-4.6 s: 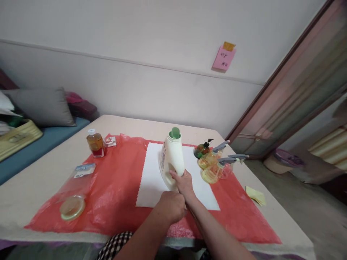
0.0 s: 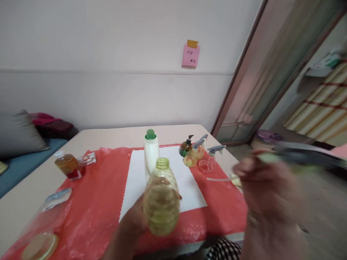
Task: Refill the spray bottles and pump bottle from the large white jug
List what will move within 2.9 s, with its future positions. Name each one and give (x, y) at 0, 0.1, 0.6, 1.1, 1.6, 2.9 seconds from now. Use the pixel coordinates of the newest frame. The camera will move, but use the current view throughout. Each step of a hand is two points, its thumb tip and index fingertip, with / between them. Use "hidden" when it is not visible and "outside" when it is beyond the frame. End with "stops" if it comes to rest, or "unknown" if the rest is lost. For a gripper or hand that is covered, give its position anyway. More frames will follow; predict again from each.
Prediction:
large white jug with green spout: (151, 154) (151, 154) (151, 154) (151, 154) (152, 157) (160, 169)
clear yellow spray bottle: (162, 200) (153, 187) (155, 177) (172, 166) (185, 141) (185, 140)
grey and green trigger spray head with tube: hidden (216, 151) (181, 182) (179, 184) (177, 186) (177, 186)
left hand: (154, 208)/(169, 188) (153, 191)/(159, 178) (160, 192)/(148, 166) (162, 178)/(149, 166) (159, 171)/(156, 169) (180, 177)/(176, 185)

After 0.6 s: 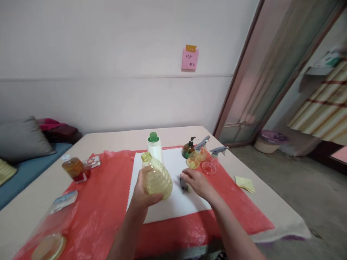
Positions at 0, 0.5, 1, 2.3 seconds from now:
large white jug with green spout: (155, 151) (155, 151) (154, 159) (162, 170)
clear yellow spray bottle: (158, 178) (174, 167) (186, 143) (186, 142)
left hand: (164, 192)/(151, 168) (165, 179)/(152, 168) (162, 172)/(159, 171) (183, 178)/(179, 187)
right hand: (179, 175)/(180, 178) (183, 168)/(175, 166) (195, 144)/(191, 141) (187, 139)/(191, 131)

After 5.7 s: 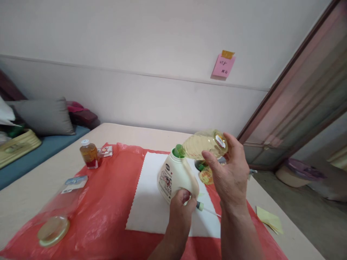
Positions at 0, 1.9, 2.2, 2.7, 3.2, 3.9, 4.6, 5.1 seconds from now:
clear yellow spray bottle: (204, 146) hidden (213, 169) (173, 180) (187, 193) (195, 202) (193, 201) (191, 198)
grey and green trigger spray head with tube: (200, 206) (200, 206) (200, 206) (200, 206) (197, 198) (316, 168) (221, 174) (216, 172)
left hand: (198, 198)/(195, 201) (190, 195)/(186, 199) (191, 187)/(191, 190) (174, 183)/(168, 167) (196, 202)/(179, 177) (198, 218)/(188, 187) (195, 212)/(186, 182) (192, 210)/(182, 180)

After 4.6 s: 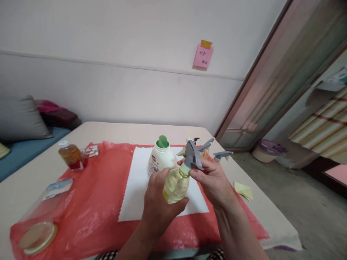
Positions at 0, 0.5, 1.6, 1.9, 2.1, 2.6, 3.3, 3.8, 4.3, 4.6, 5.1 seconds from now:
clear yellow spray bottle: (176, 185) (174, 183) (174, 183) (175, 183) (173, 183) (174, 185) (176, 186) (174, 184) (183, 203) (184, 201) (180, 195)
grey and green trigger spray head with tube: (191, 156) (190, 156) (188, 154) (189, 152) (186, 154) (187, 154) (190, 154) (190, 154) (204, 158) (196, 165) (189, 155)
left hand: (178, 195)/(169, 170) (176, 193)/(166, 169) (179, 193)/(170, 169) (180, 195)/(170, 168) (180, 194)/(169, 168) (183, 199)/(175, 170) (183, 199)/(176, 171) (183, 196)/(172, 169) (193, 217)/(190, 189) (196, 215)/(189, 185) (193, 212)/(184, 179)
right hand: (188, 171)/(183, 163) (184, 171)/(183, 162) (182, 166)/(182, 160) (187, 162)/(180, 157) (183, 163)/(178, 158) (188, 166)/(179, 158) (193, 166)/(183, 161) (178, 167)/(175, 159) (199, 163)/(184, 152) (197, 172)/(187, 145) (189, 173)/(188, 144)

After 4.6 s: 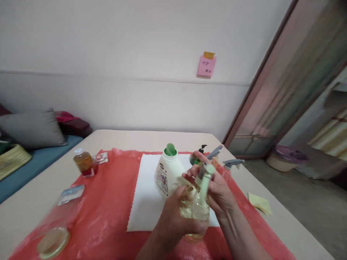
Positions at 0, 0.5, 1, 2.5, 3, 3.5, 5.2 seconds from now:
clear yellow spray bottle: (195, 212) (192, 204) (186, 194) hidden (144, 152) stops
grey and green trigger spray head with tube: (206, 174) (202, 163) (197, 162) hidden (135, 146) stops
clear pink spray bottle: (224, 175) (224, 175) (224, 175) (224, 175) (224, 175) (223, 176) (209, 205)
left hand: (209, 227)/(200, 195) (205, 224)/(194, 188) (193, 209)/(182, 179) unknown
right hand: (208, 181)/(196, 153) (199, 181)/(196, 151) (186, 178)/(198, 150) (242, 154)/(246, 152) (258, 165)/(255, 166) (227, 160)/(228, 161) (232, 175)/(219, 166)

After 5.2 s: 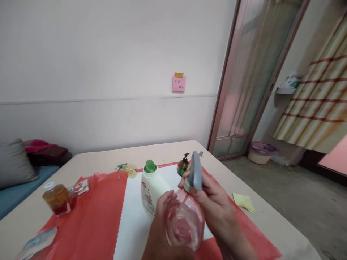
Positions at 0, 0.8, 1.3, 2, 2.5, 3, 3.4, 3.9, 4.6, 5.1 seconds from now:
clear pink spray bottle: (184, 220) (168, 235) (154, 209) (163, 183) (170, 169) (159, 161) (153, 158) (153, 158) (146, 191) hidden
grey and green trigger spray head with tube: (195, 173) (272, 154) (180, 197) (168, 202) (149, 211) (149, 211) (149, 211) (149, 211) (149, 211) (180, 192)
left hand: (195, 234)/(176, 193) outside/(173, 213) (155, 219)/(153, 187) (144, 201)/(134, 182) (139, 189)/(132, 187) (136, 190)/(121, 186) (133, 190)/(117, 186) (138, 191)/(131, 187) (154, 195)/(137, 179) unknown
right hand: (192, 187)/(184, 179) (273, 160)/(252, 156) (179, 195)/(181, 193) (171, 187)/(168, 172) (171, 172)/(181, 157) (156, 164)/(166, 143) (150, 158)/(158, 139) (149, 162)/(159, 142) (178, 190)/(174, 185) (182, 192)/(185, 192)

